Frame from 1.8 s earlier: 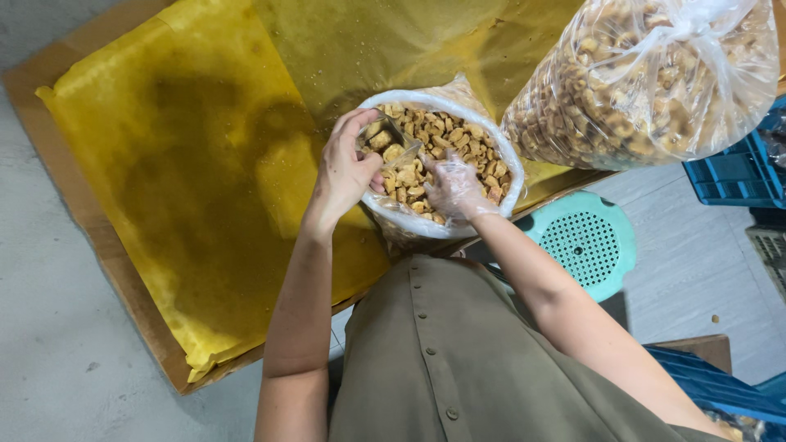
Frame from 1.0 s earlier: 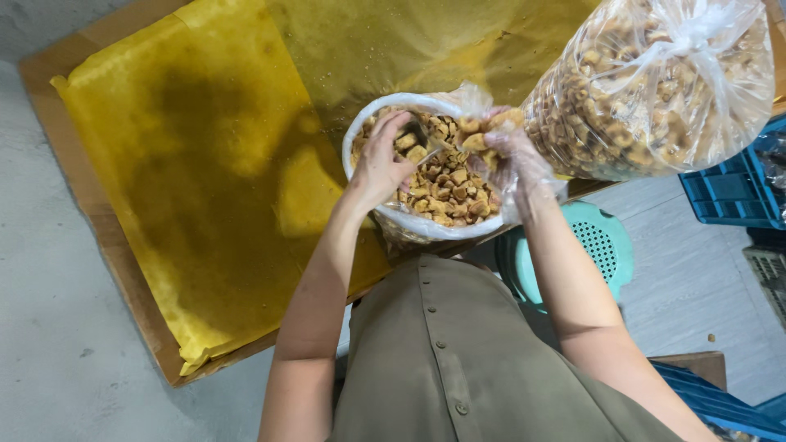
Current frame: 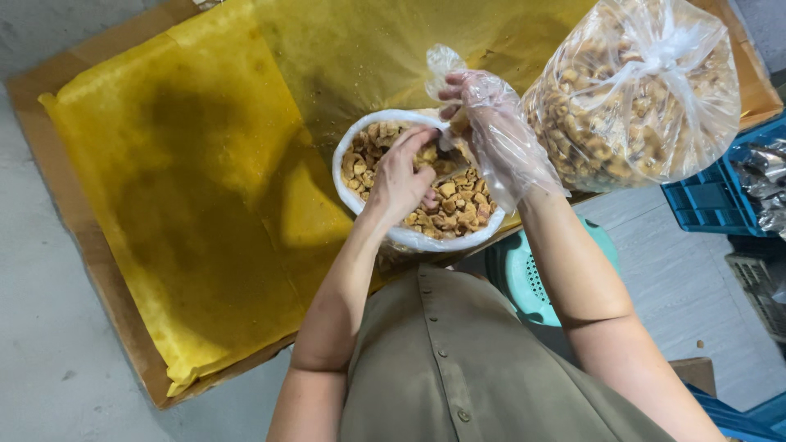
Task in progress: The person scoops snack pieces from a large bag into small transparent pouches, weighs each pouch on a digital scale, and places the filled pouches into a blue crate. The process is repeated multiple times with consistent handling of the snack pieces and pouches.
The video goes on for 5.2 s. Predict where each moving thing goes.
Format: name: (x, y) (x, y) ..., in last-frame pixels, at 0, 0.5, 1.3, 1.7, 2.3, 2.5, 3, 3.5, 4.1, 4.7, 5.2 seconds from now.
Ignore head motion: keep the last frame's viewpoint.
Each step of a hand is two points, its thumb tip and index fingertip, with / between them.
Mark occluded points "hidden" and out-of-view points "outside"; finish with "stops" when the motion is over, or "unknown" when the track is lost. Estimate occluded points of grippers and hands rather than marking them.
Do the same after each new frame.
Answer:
clear and silver snack pouch: (440, 160) (408, 164) (369, 153) (385, 159) (422, 150) (421, 157) (396, 156) (407, 165) (658, 348) outside outside
left hand: (421, 169)/(427, 128) (388, 179)/(402, 138) (360, 175)/(368, 132) (374, 188)/(392, 146) (408, 162)/(419, 124) (402, 162)/(414, 126) (378, 169)/(392, 128) (387, 169)/(404, 136) (575, 286)/(609, 277) outside outside
right hand: (460, 85)/(446, 81) (488, 130)/(489, 112) (437, 169)/(422, 156) (449, 179)/(436, 158) (455, 130)/(441, 110) (474, 135)/(472, 116) (437, 185)/(432, 171) (468, 176)/(465, 164) (593, 313)/(598, 303) outside outside

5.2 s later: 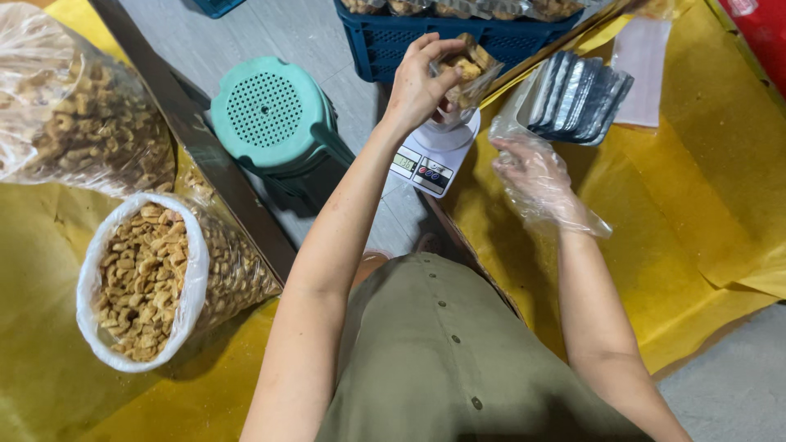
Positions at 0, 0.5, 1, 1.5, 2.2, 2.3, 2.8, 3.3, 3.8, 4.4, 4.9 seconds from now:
clear and silver snack pouch: (467, 81) (434, 93) (434, 93) (434, 93) (442, 73) (447, 71) (360, 67) (122, 180) outside outside outside
left hand: (457, 65)/(455, 33) (554, 229)/(559, 217) (572, 270)/(592, 255) (529, 235)/(536, 224) (432, 89)/(431, 46) (436, 82)/(436, 57) (306, 14)/(290, 26) (126, 189)/outside (40, 296)/outside outside outside
right hand: (500, 168)/(497, 144) (520, 181)/(499, 175) (454, 222)/(433, 191) (416, 202)/(420, 160) (472, 184)/(471, 168) (470, 185)/(469, 171) (431, 119)/(414, 116) (274, 159)/(246, 153) (131, 227)/(108, 227) (69, 295)/(52, 299) (87, 315)/(91, 310)

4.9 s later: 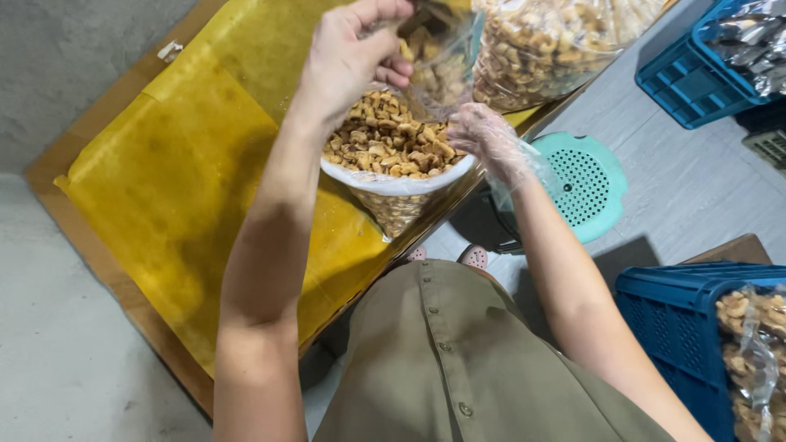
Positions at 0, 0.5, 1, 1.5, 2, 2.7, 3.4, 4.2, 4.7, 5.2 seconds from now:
clear and silver snack pouch: (438, 61) (384, 107) (366, 86) (377, 103) (418, 95) (442, 74) (397, 107) (382, 108) (442, 204) (495, 254)
left hand: (392, 38)/(406, 11) (365, 104)/(375, 83) (346, 90)/(356, 66) (364, 108)/(374, 87) (399, 96)/(415, 73) (408, 36)/(416, 24) (381, 82)/(384, 58) (373, 35)/(347, 57) (425, 153)/(413, 145) (493, 197)/(498, 159)
right hand: (466, 118)/(460, 111) (441, 171)/(434, 158) (422, 160)/(413, 152) (414, 131)/(414, 118) (437, 83)/(434, 60) (471, 119)/(461, 106) (453, 145)/(439, 130) (439, 155)/(423, 144) (492, 166)/(471, 151) (529, 186)/(515, 174)

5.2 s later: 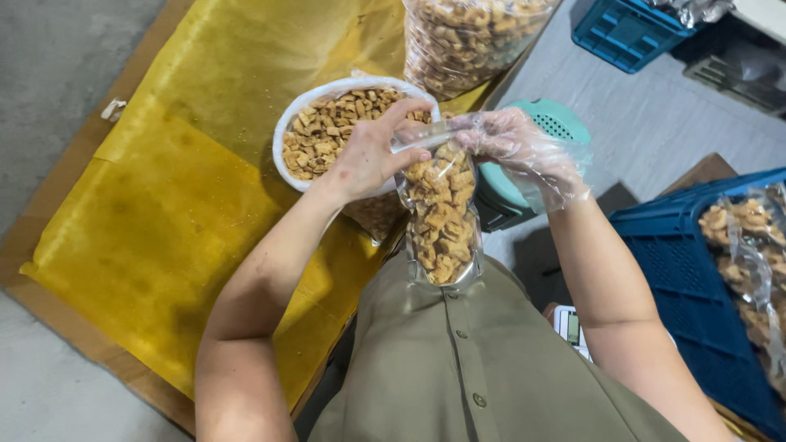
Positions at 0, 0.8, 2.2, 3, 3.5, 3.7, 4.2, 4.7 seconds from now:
clear and silver snack pouch: (440, 206) (477, 233) outside outside outside stops
left hand: (429, 155)/(426, 117) (487, 166)/(479, 164) outside (770, 280)/outside outside outside/(752, 421) outside/(732, 436) outside/(734, 435)
right hand: (460, 137)/(448, 130) (510, 170)/(498, 168) outside outside outside outside outside outside

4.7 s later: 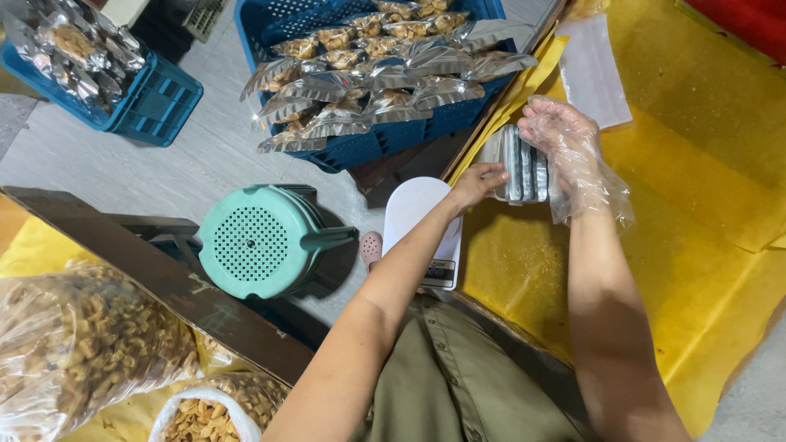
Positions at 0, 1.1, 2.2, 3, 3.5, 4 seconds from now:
clear and silver snack pouch: (505, 165) outside outside outside outside outside
left hand: (508, 175)/(503, 167) (168, 429)/(162, 429) outside outside outside outside
right hand: (537, 117)/(534, 104) outside outside outside outside outside

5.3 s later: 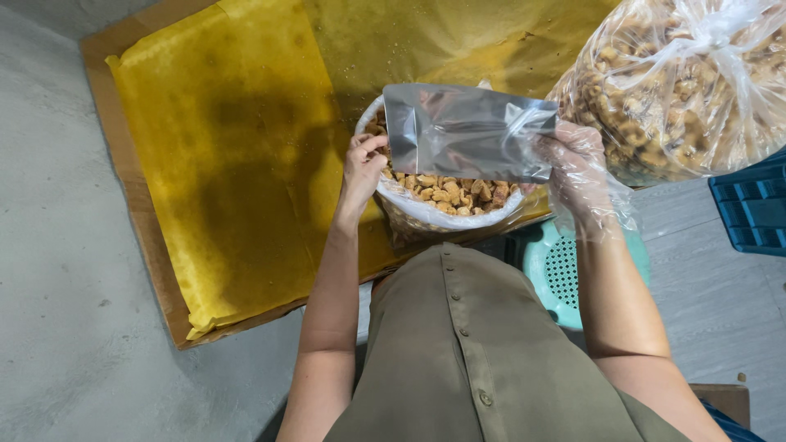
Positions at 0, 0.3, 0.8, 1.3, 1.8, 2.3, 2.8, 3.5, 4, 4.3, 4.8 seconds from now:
clear and silver snack pouch: (467, 133) (456, 139) (469, 126) (402, 78) (369, 98) (378, 97) (382, 99) (383, 102) (450, 114) (459, 122) (461, 120)
handful of golden snack pieces: hidden hidden hidden hidden hidden hidden hidden (446, 157) (486, 74) (483, 77) (477, 91)
left hand: (386, 155)/(392, 141) (392, 133)/(396, 143) (401, 126)/(401, 120) (387, 90)/(409, 66) (340, 108)/(351, 68) (351, 107)/(364, 69) (357, 112)/(368, 75) (356, 112)/(368, 76) (433, 128)/(441, 94) (460, 138)/(446, 93) (455, 141)/(450, 90)
right hand: (537, 142)/(527, 136) (525, 147)/(518, 142) (502, 133)/(488, 123) (446, 92)/(450, 54) (394, 161)/(401, 131) (409, 171)/(420, 134) (435, 165)/(424, 138) (442, 159)/(421, 138) (481, 75)/(497, 47) (489, 69)/(510, 43) (496, 60)/(508, 52)

